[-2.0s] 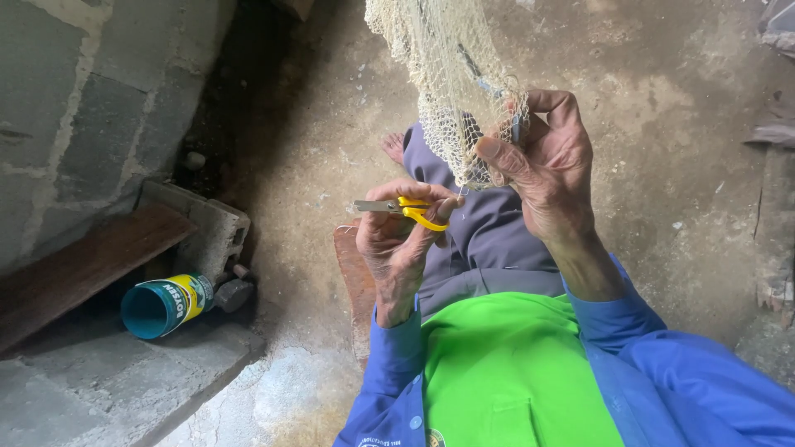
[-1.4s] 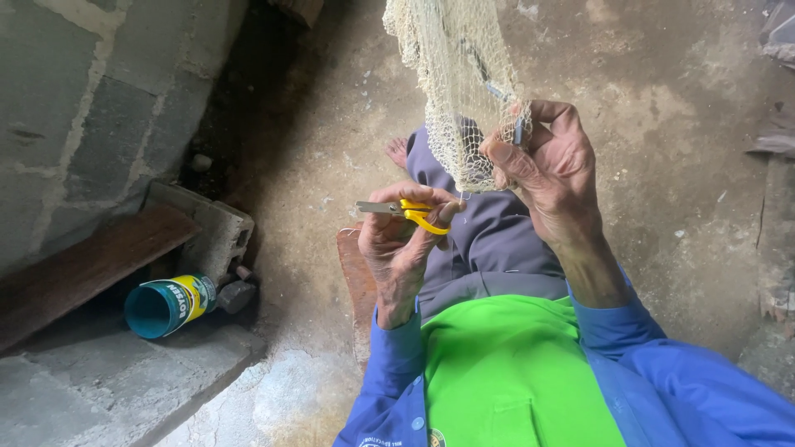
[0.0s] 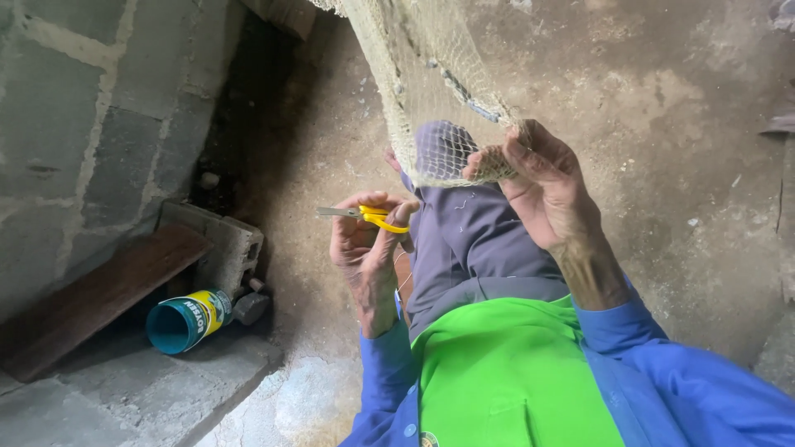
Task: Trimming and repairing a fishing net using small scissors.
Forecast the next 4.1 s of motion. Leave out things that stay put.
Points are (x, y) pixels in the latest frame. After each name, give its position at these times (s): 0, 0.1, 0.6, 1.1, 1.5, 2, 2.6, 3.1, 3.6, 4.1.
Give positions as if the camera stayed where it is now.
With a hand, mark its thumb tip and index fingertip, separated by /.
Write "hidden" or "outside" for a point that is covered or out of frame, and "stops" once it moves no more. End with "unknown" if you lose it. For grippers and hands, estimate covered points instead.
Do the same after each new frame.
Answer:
yellow-handled scissors: (365, 214) (361, 213) (393, 189) (379, 247) (374, 212) (349, 214) (373, 208) (397, 208) (376, 214) (417, 183)
cream fishing net: (437, 89) (437, 86) (438, 94) (438, 116) (432, 105) (407, 113) (441, 93) (448, 97) (432, 96) (421, 92)
left hand: (418, 212)/(386, 194) (412, 211)/(382, 195) (433, 185)/(416, 171) (432, 232)/(401, 223) (414, 199)/(389, 194) (396, 200)/(365, 192) (416, 203)/(387, 186) (441, 189)/(410, 177) (431, 192)/(399, 182) (462, 183)/(437, 157)
right hand: (505, 147)/(509, 135) (505, 149)/(509, 146) (484, 181)/(494, 143) (523, 180)/(518, 129) (483, 174)/(496, 164) (464, 221)/(464, 189) (497, 169)/(514, 150) (490, 159)/(499, 148) (496, 151)/(515, 118) (486, 181)/(502, 165)

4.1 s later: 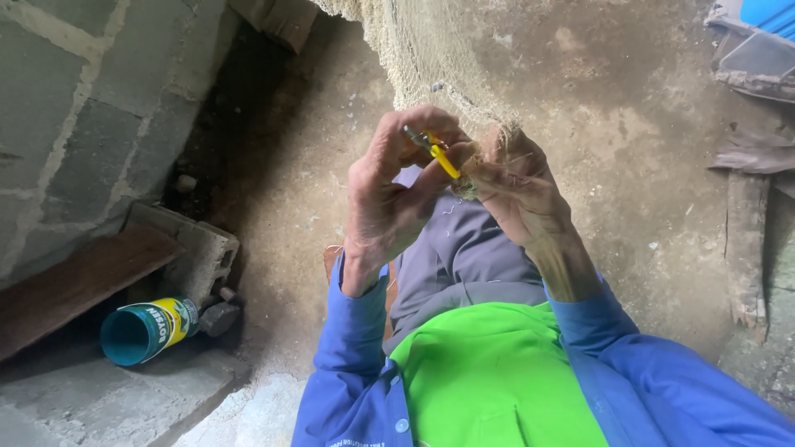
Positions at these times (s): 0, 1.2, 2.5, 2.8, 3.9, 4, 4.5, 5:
yellow-handled scissors: (434, 148) (378, 178) (386, 179) (373, 188) (377, 193) (374, 190) (381, 198) (405, 202)
cream fishing net: (435, 72) (448, 83) (433, 96) (426, 105) (428, 113) (425, 110) (426, 98) (451, 96)
left hand: (474, 150)/(455, 122) (412, 171)/(396, 164) (418, 181)/(400, 166) (407, 184)/(389, 179) (398, 197)/(392, 180) (394, 192)/(390, 174) (400, 194)/(399, 175) (429, 198)/(424, 192)
right hand: (485, 168)/(501, 153) (468, 172)/(494, 155) (474, 166)/(481, 142) (475, 176)/(479, 154) (471, 204)/(481, 145) (471, 202)/(482, 145) (471, 187)/(502, 143) (515, 141)/(546, 110)

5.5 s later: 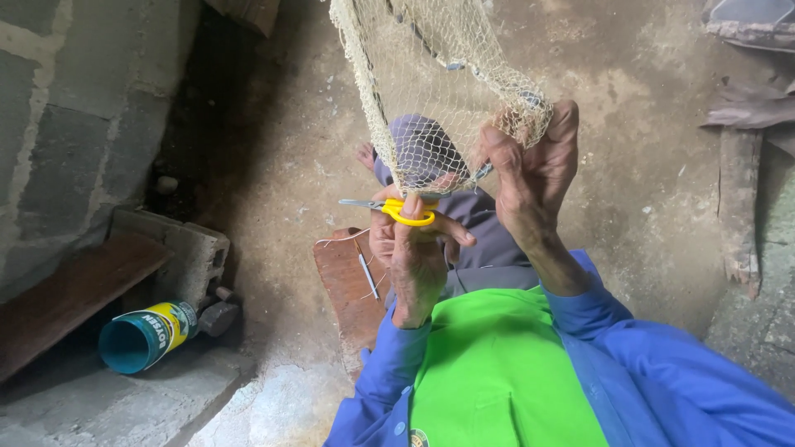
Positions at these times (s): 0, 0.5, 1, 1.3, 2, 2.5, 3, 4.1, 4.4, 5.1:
yellow-handled scissors: (389, 207) (389, 207) (391, 200) (389, 197) (385, 196) (371, 208) (351, 230) (347, 226) (328, 221) (334, 234)
cream fishing net: (435, 89) (433, 110) (425, 111) (422, 113) (410, 120) (395, 131) (371, 144) (367, 141) (340, 142) (344, 140)
left hand: (411, 202)/(415, 202) (420, 196)/(411, 192) (426, 192)/(412, 193) (429, 193)/(414, 182) (421, 191)/(408, 181) (403, 199)/(394, 194) (382, 224)/(370, 212) (378, 223)/(366, 209) (354, 221)/(345, 207) (362, 236)/(348, 218)
right hand: (481, 139)/(515, 131) (458, 151)/(487, 160) (466, 171)/(486, 163) (487, 176)/(500, 150) (466, 197)/(479, 163) (465, 216)/(465, 180) (439, 212)/(431, 182) (441, 196)/(435, 193) (482, 188)/(479, 216) (390, 164)/(390, 155)

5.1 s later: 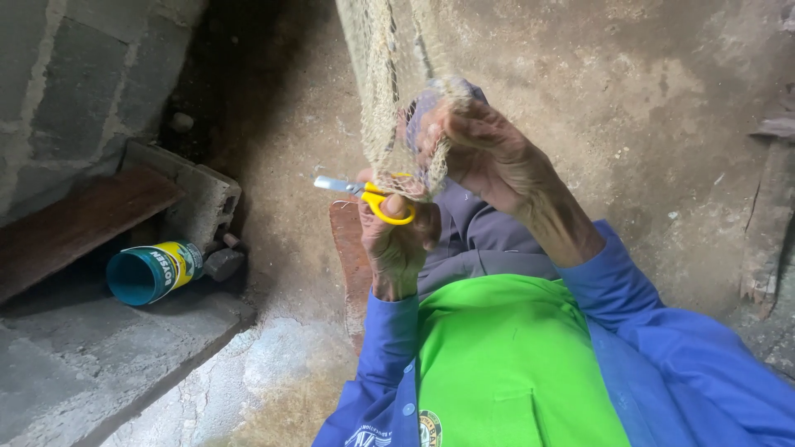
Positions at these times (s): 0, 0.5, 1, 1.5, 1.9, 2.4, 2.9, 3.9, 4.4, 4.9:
yellow-handled scissors: (369, 192) (369, 171) (371, 159) (429, 177) (435, 157) (401, 148) (391, 149) (406, 198) (403, 202) (385, 188)
cream fishing net: (397, 89) (462, 90) (478, 71) (485, 64) (490, 65) (480, 69) (476, 71) (477, 76) stops
left hand: (398, 200)/(386, 178) (389, 179)/(390, 163) (401, 148)/(392, 144) (464, 151)/(440, 144) (461, 142)/(442, 132) (450, 148)/(421, 132) (436, 154)/(413, 142) (450, 191)/(421, 182) (442, 200)/(415, 187) (433, 184)/(404, 173)
right hand: (447, 123)/(450, 112) (541, 145)/(551, 143) (541, 133)/(546, 120) (535, 143)/(535, 105) (525, 137)/(529, 101) (528, 138)/(538, 94) (508, 135)/(522, 83) (505, 145)/(531, 86) (493, 148)/(520, 85) (515, 159)/(517, 98)

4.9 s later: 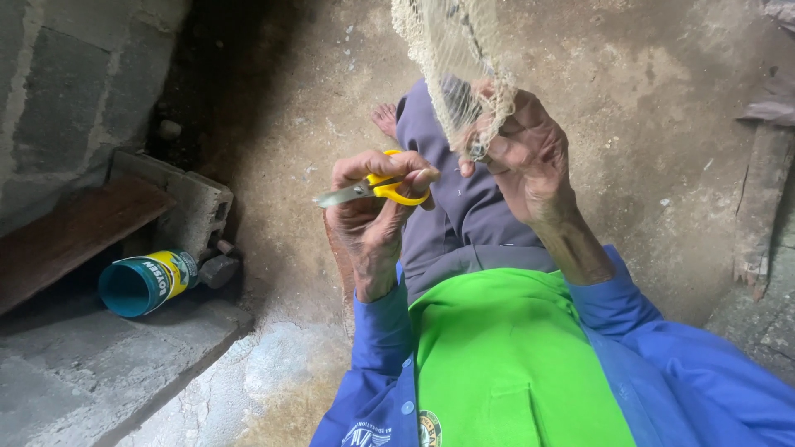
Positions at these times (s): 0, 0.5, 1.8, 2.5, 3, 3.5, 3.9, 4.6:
yellow-handled scissors: (374, 187) (388, 147) (384, 160) (377, 156) (371, 157) (366, 166) (376, 164) (380, 159)
cream fishing net: (460, 72) (473, 64) (435, 86) (404, 87) (409, 85) (412, 82) (412, 84) (403, 92)
left hand: (422, 182)/(392, 171) (424, 140)/(411, 134) (424, 165)/(407, 144) (410, 162)/(399, 143) (400, 162)/(392, 146) (401, 164)/(388, 151) (407, 171)/(396, 151) (407, 165)/(404, 142)
right hand: (504, 152)/(503, 92) (508, 130)/(515, 96) (471, 137)/(481, 111) (453, 151)/(453, 117) (467, 142)/(491, 115) (493, 146)/(522, 121) (491, 149)/(518, 124) (444, 182)/(449, 155)

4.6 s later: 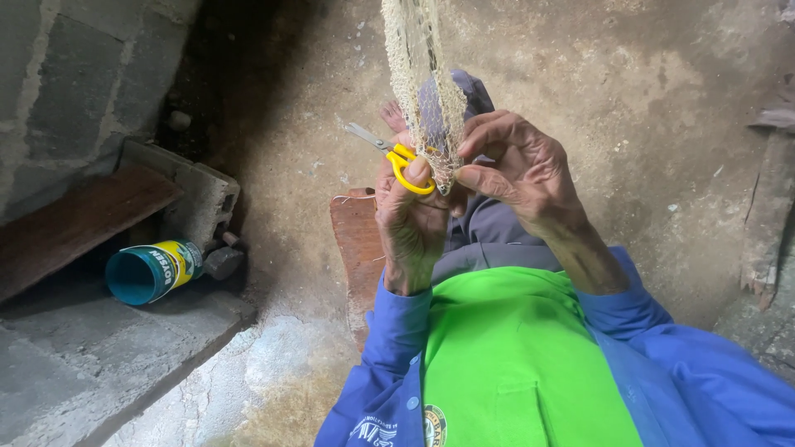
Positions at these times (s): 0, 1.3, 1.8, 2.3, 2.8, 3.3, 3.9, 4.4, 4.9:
yellow-handled scissors: (394, 154) (385, 155) (372, 178) (334, 181) (348, 150) (374, 159) (365, 148) (328, 181) (280, 192)
cream fishing net: (420, 87) (434, 77) (408, 84) (408, 63) (440, 55) (452, 19) outside outside (341, 9)
left hand: (421, 161)/(418, 137) (417, 157)/(408, 138) (401, 178)/(394, 159) (358, 185)/(352, 166) (368, 149)/(367, 134) (390, 156)/(390, 145) (396, 142)/(376, 131) (356, 181)/(339, 161) (301, 198)/(289, 180)
right hand: (459, 178)/(464, 152) (482, 149)/(509, 115) (448, 93)/(413, 103) (504, 66)/(505, 82) (538, 84)/(520, 78) (465, 125)/(479, 103) (430, 137)/(438, 92) (441, 61)/(388, 92) outside

